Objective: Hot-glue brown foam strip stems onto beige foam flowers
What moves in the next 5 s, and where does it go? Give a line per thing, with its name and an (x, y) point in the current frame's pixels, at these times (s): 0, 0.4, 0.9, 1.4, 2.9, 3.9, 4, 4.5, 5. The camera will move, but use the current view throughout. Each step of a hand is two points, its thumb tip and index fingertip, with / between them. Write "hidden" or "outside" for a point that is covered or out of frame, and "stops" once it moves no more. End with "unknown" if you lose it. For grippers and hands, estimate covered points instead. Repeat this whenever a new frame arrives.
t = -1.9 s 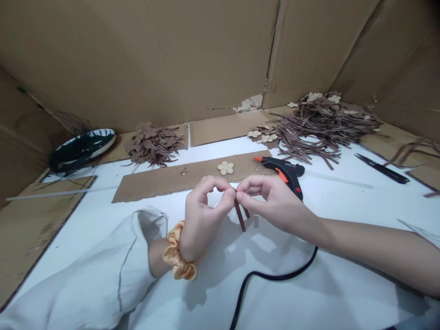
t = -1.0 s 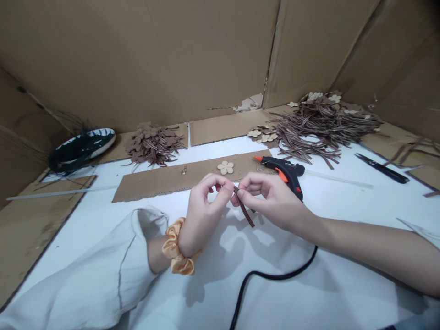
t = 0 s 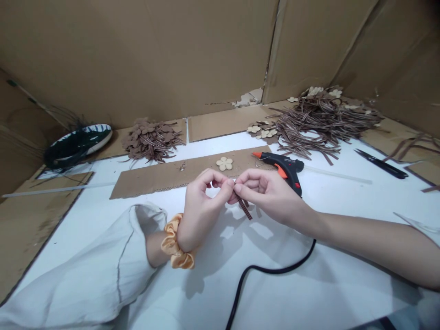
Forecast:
folded brown foam strip: (243, 203) (243, 194) (251, 183) (250, 187) (256, 191) (257, 195) (257, 195) (257, 193) (254, 191)
beige foam flower: (225, 163) (225, 163) (224, 165) (224, 165) (235, 174) stops
left hand: (229, 181)/(228, 191) (218, 164)/(222, 166) (218, 163)/(225, 158) (223, 167)/(223, 163) (236, 179)/(236, 181) (239, 179)/(236, 185) stops
right hand: (229, 192)/(236, 193) (236, 183)/(240, 187) (241, 172)/(246, 177) (241, 179)/(243, 184) (241, 180)/(244, 184) (241, 183)/(244, 187) (241, 183)/(244, 187) (240, 184)/(243, 188) (240, 184)/(247, 186)

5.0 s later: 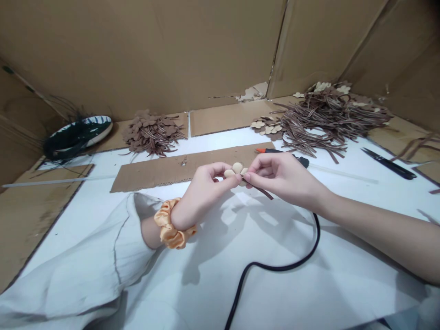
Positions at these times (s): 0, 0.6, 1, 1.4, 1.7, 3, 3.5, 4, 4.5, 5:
folded brown foam strip: (258, 188) (259, 188) (259, 187) (261, 190) (261, 188) (258, 191) (260, 191) (260, 193) (265, 198) (261, 197)
beige foam flower: (237, 172) (237, 175) (237, 176) (238, 176) (238, 176) (237, 177) (237, 177) (237, 177) (241, 181) (240, 182)
left hand: (243, 175)/(239, 183) (244, 178)/(240, 185) (243, 181)/(241, 186) (241, 180)/(237, 189) (238, 181)/(237, 190) (241, 180)/(237, 191) (239, 181)/(238, 189) (237, 181)/(235, 190) (241, 185)/(236, 193) (239, 185)/(237, 193)
right hand: (243, 180)/(250, 183) (240, 182)/(253, 182) (243, 182)/(254, 183) (244, 179)/(256, 182) (243, 180)/(256, 181) (242, 182)/(257, 181) (241, 183)/(260, 173) (243, 184)/(257, 171) (243, 192)/(251, 174) (243, 193)/(250, 174)

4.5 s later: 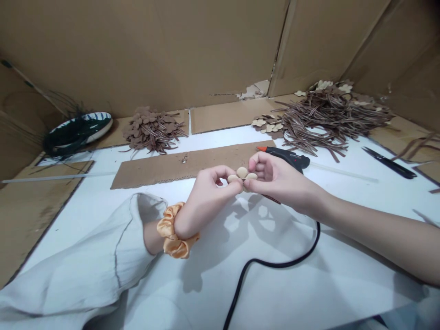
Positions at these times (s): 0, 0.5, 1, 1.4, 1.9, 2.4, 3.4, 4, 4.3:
folded brown foam strip: (265, 195) (262, 194) (258, 189) (253, 170) (241, 161) (237, 156) (260, 170) (264, 170) (264, 172)
beige foam flower: (242, 178) (241, 179) (237, 176) (238, 164) (226, 159) (221, 154) (244, 168) (246, 171) (245, 171)
left hand: (241, 182)/(237, 190) (239, 182)/(237, 190) (237, 177)/(235, 185) (233, 162)/(233, 176) (220, 156)/(224, 166) (216, 151)/(220, 161) (243, 169)/(239, 178) stops
right hand: (244, 189)/(251, 171) (244, 190)/(251, 172) (244, 182)/(253, 170) (247, 168)/(253, 166) (254, 159)/(253, 150) (252, 151)/(250, 150) (240, 182)/(254, 175) (241, 178)/(247, 179) (242, 179)/(249, 180)

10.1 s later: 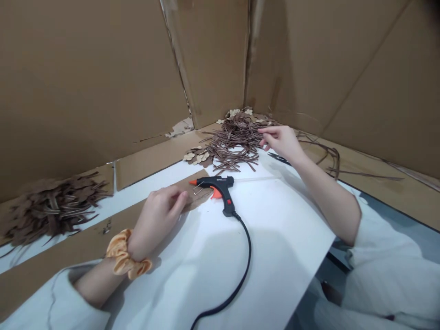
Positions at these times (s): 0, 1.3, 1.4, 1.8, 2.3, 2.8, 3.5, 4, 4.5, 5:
beige foam flower: (189, 157) (189, 157) (189, 157) (190, 155) (172, 166) (173, 205) (172, 208) (169, 208) (161, 207) (154, 204)
black and orange hot glue gun: (220, 187) (220, 187) (220, 187) (220, 187) (220, 187) (222, 188) (225, 184) (225, 168) (223, 182) (208, 191)
left hand: (188, 193)/(185, 207) (182, 162)/(179, 170) (184, 162)/(184, 163) (184, 159)/(186, 160) (165, 169)/(164, 177) (175, 206)/(169, 202) (174, 209)/(176, 209) (172, 205)/(176, 212) (162, 202)/(171, 209) (161, 202)/(170, 207)
right hand: (264, 136)/(257, 132) (261, 130)/(255, 148) (257, 134)/(256, 152) (259, 131)/(254, 118) (254, 136)/(254, 151) (222, 200)/(241, 208) (231, 192)/(241, 190) (230, 180)/(235, 182) (222, 196)/(236, 206) (202, 208)/(205, 208)

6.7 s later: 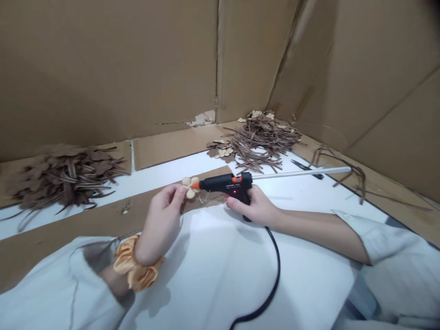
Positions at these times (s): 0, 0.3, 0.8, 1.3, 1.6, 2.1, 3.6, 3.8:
black and orange hot glue gun: (230, 185) (229, 184) (235, 185) (237, 187) stops
right hand: (227, 201)/(229, 203) (226, 200)/(227, 203) (228, 201)/(231, 207) (229, 202)/(236, 208) (229, 202)/(238, 210) (231, 201)/(239, 209) (230, 203)/(236, 208) (230, 203)/(234, 205)

